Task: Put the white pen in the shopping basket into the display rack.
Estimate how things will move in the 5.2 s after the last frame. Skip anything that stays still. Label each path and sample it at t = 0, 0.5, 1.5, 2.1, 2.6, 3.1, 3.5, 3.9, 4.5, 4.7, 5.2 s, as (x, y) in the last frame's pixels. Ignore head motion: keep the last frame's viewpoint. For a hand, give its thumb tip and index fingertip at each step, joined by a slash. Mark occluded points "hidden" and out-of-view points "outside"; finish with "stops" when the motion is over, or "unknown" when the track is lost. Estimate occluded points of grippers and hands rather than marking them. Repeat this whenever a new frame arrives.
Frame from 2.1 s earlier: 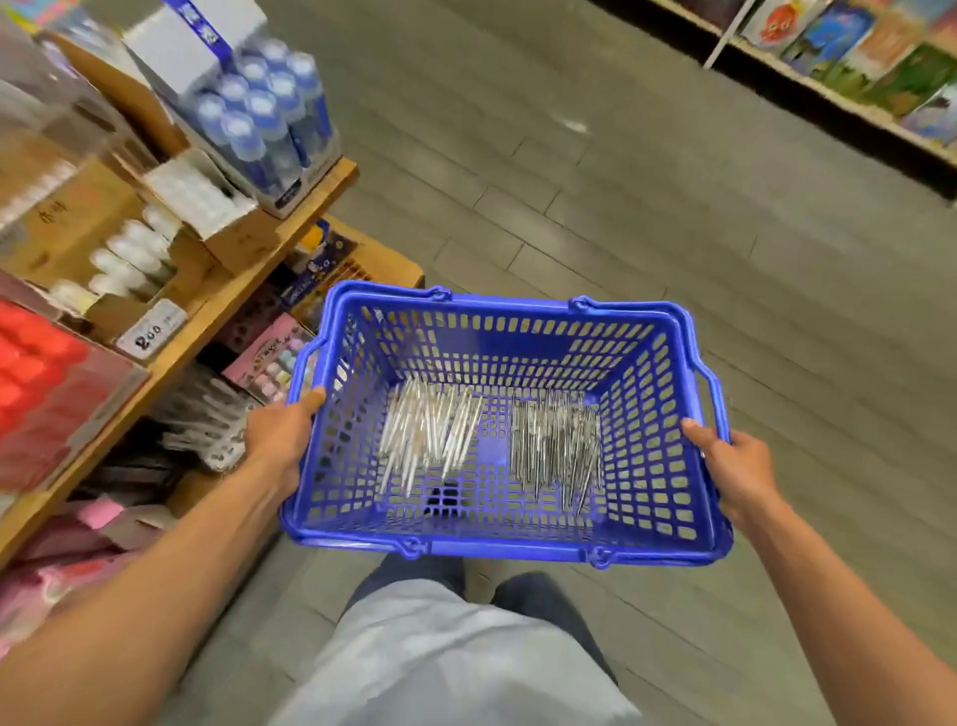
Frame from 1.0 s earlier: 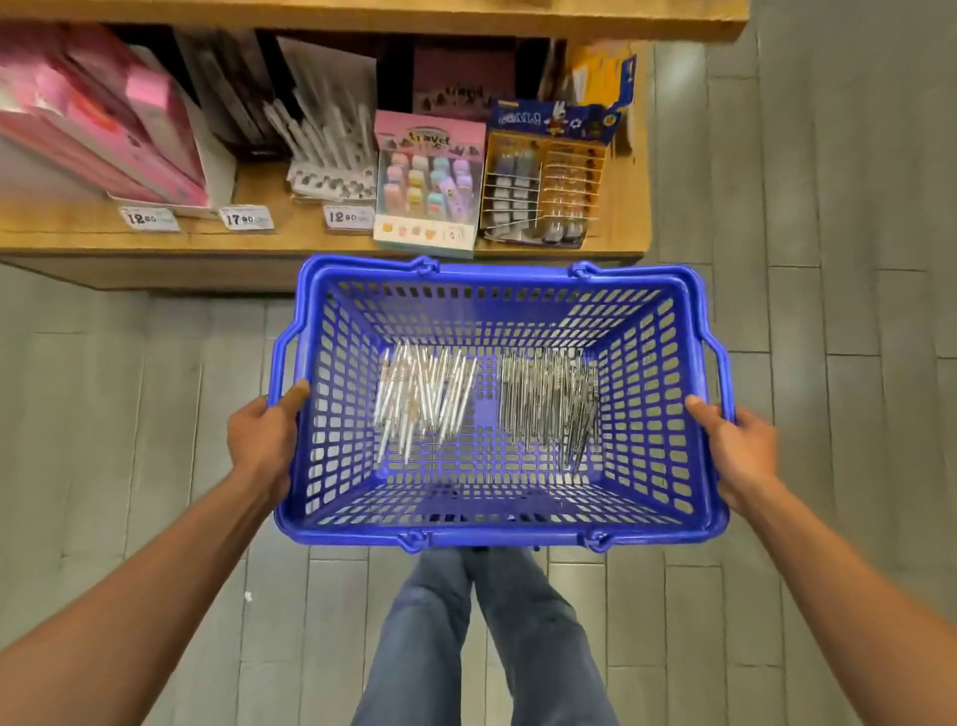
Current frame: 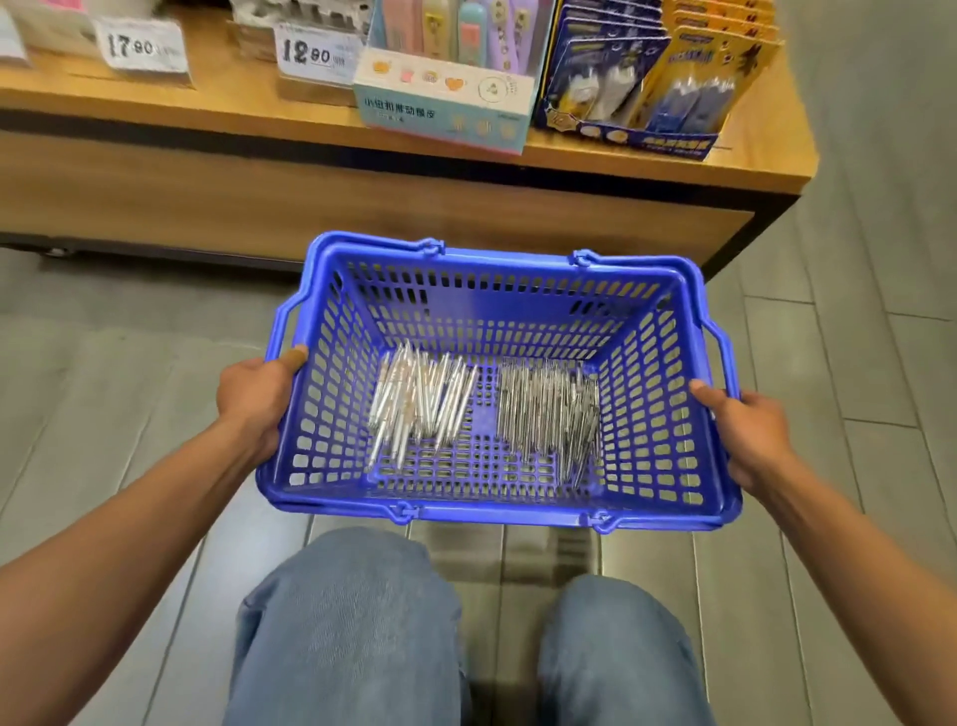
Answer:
bunch of white pens: (422, 400) (422, 400) (422, 400) (390, 392) (385, 393) (378, 392) stops
left hand: (309, 345)/(299, 372) (302, 351)/(294, 378) (378, 333)/(382, 336) (376, 377)/(383, 372) (374, 354)/(392, 373) (364, 349)/(386, 370) (367, 354)/(387, 371) (370, 352)/(386, 368) (387, 340)/(398, 368) (387, 342)/(397, 367) (400, 352)/(375, 363)
right hand: (689, 378)/(696, 395) (674, 379)/(684, 397) (454, 356)/(453, 357) (413, 393)/(413, 404) (401, 337)/(399, 341) (398, 402)/(411, 405) (392, 411)/(413, 391) (390, 378)/(400, 377) (459, 384)/(460, 394) (456, 406)/(466, 412) (425, 398)/(436, 402)

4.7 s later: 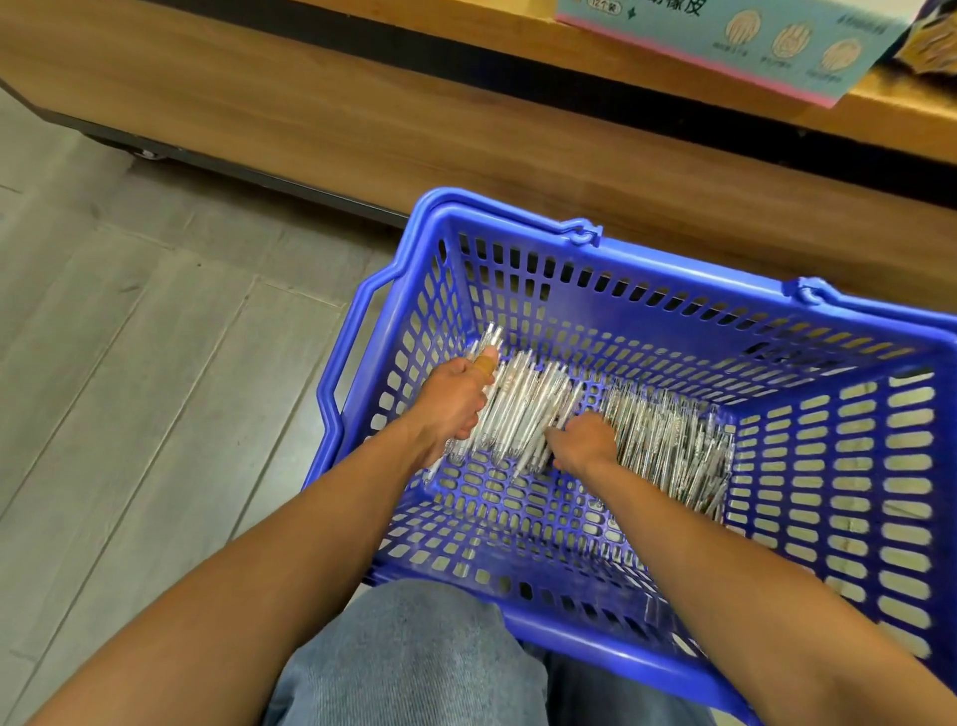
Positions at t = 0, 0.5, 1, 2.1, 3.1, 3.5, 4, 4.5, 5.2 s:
left hand: (492, 346)/(496, 378) (505, 362)/(467, 361) (484, 362)/(468, 377) (489, 371)/(453, 375) (488, 386)/(459, 381) (498, 388)/(468, 390) (505, 377)/(451, 372) (493, 387)/(447, 379) (508, 370)/(469, 372)
right hand: (550, 430)/(563, 444) (520, 420)/(532, 428) (511, 409)/(511, 428) (524, 426)/(531, 441) (556, 422)/(568, 420) (545, 408)/(562, 420) (479, 413)/(482, 413) (548, 402)/(563, 408) (482, 409)/(479, 397)

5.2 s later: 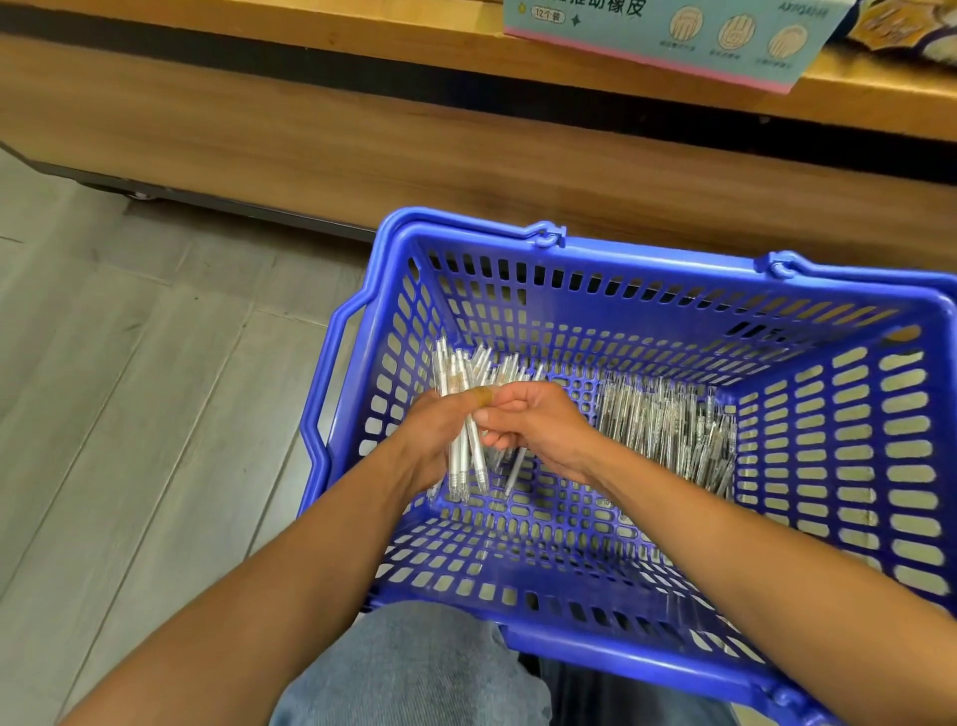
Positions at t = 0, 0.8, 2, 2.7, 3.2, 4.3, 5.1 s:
left hand: (500, 379)/(465, 383) (487, 403)/(474, 406) (496, 398)/(472, 394) (505, 386)/(453, 373) (496, 355)/(436, 369) (493, 388)/(456, 394) (504, 375)/(440, 383)
right hand: (477, 420)/(474, 408) (543, 420)/(555, 427) (530, 397)/(538, 417) (527, 399)/(530, 415) (485, 389)/(484, 386) (520, 406)/(539, 424) (487, 409)/(485, 402)

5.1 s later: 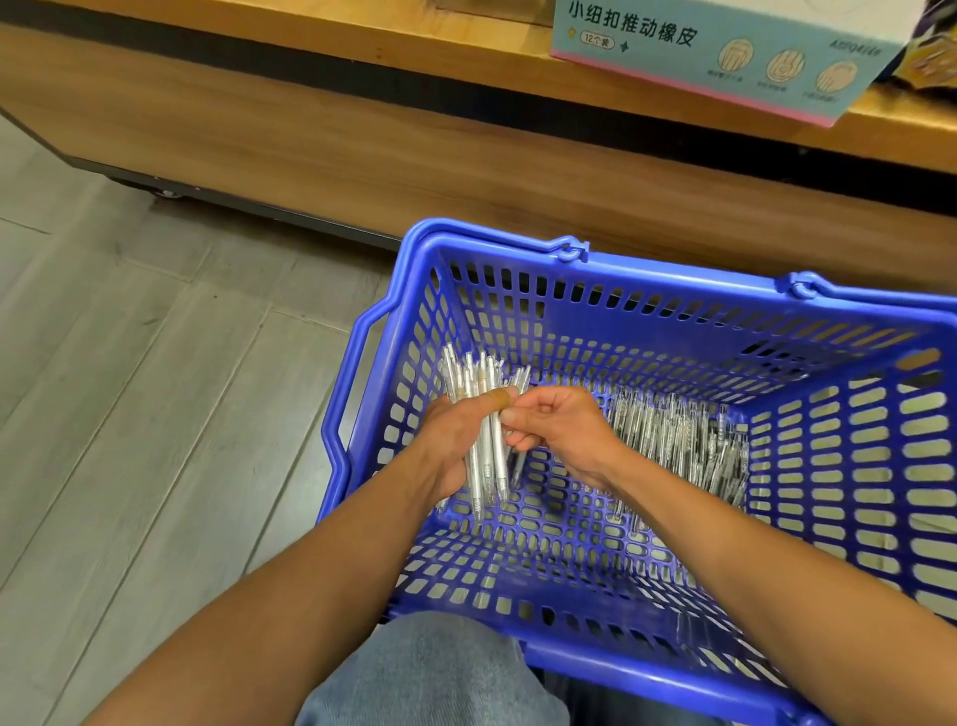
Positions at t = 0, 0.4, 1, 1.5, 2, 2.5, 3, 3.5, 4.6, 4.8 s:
white pen: hidden hidden hidden hidden hidden (515, 424) (581, 445) outside hidden hidden
left hand: (522, 389)/(454, 393) (515, 407)/(465, 398) (513, 410)/(455, 403) (532, 393)/(480, 396) (506, 417)/(500, 416) (514, 413)/(468, 405) (504, 398)/(486, 397) unknown
right hand: (504, 422)/(502, 415) (531, 420)/(554, 415) (525, 420)/(535, 405) (496, 429)/(502, 417) (527, 395)/(525, 404) (509, 400)/(524, 416) (580, 412)/(574, 422) outside unknown

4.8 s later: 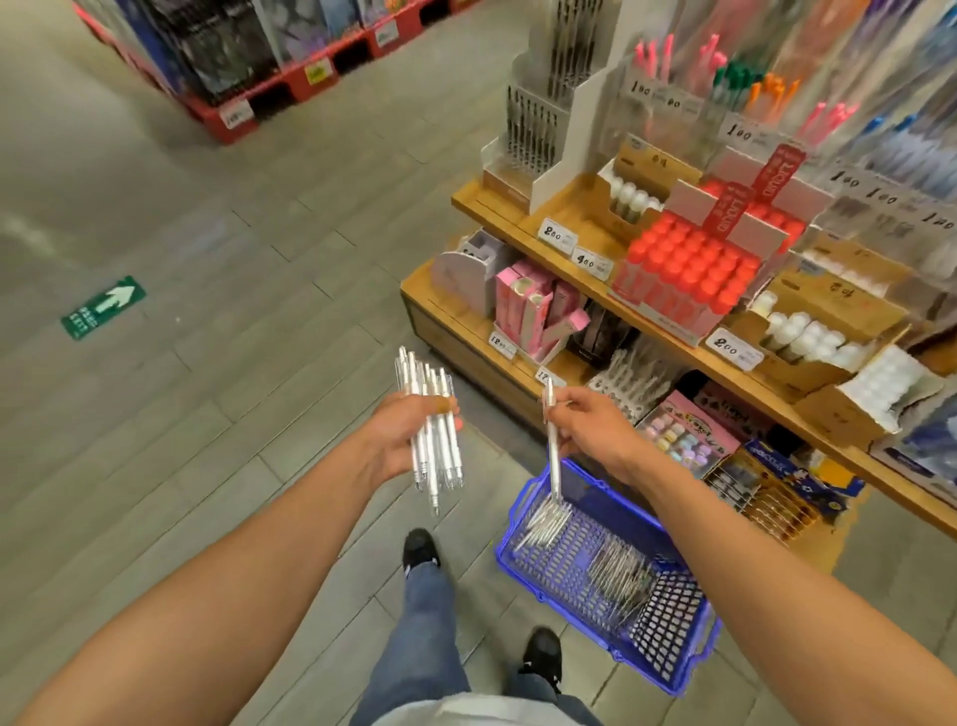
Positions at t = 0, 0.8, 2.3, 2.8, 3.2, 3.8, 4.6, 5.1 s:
bunch of white pens: (431, 425) (398, 219) (488, 84) (494, 78) (528, 15) outside outside outside
white pen: (553, 437) (485, 233) (549, 91) outside outside outside hidden hidden
left hand: (455, 410)/(453, 407) (419, 206)/(425, 216) (510, 50)/(516, 91) (518, 54)/(522, 84) (551, 1)/(555, 19) outside outside outside
right hand: (552, 415)/(545, 417) (488, 210)/(482, 211) (558, 77)/(561, 78) outside outside outside outside outside

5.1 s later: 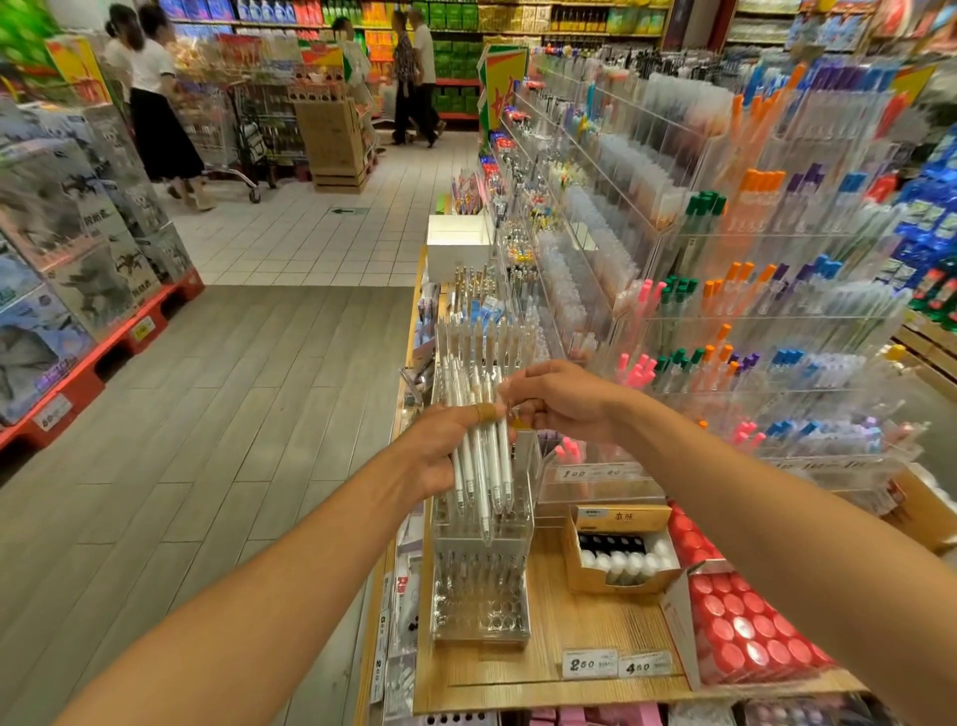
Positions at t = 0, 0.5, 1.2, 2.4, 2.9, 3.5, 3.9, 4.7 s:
bunch of white pens: (477, 442) (474, 444) (461, 446) (465, 439) (459, 454) (450, 450) (454, 446) (459, 458)
white pen: (504, 437) (504, 421) (519, 337) hidden hidden hidden hidden hidden
white pen: hidden hidden hidden (483, 438) (517, 325) (503, 353) hidden hidden
left hand: (508, 419)/(509, 421) (511, 421)/(520, 432) (484, 413)/(493, 418) (503, 408)/(497, 416) (485, 414)/(486, 422) (480, 416)/(481, 423) (485, 408)/(487, 415) (492, 420)/(493, 439)
right hand: (499, 395)/(498, 402) (511, 366)/(510, 373) (533, 293)/(543, 299) (484, 388)/(493, 402) (524, 286)/(528, 283) (501, 329)/(506, 325) (472, 366)/(480, 371) (501, 376)/(501, 384)

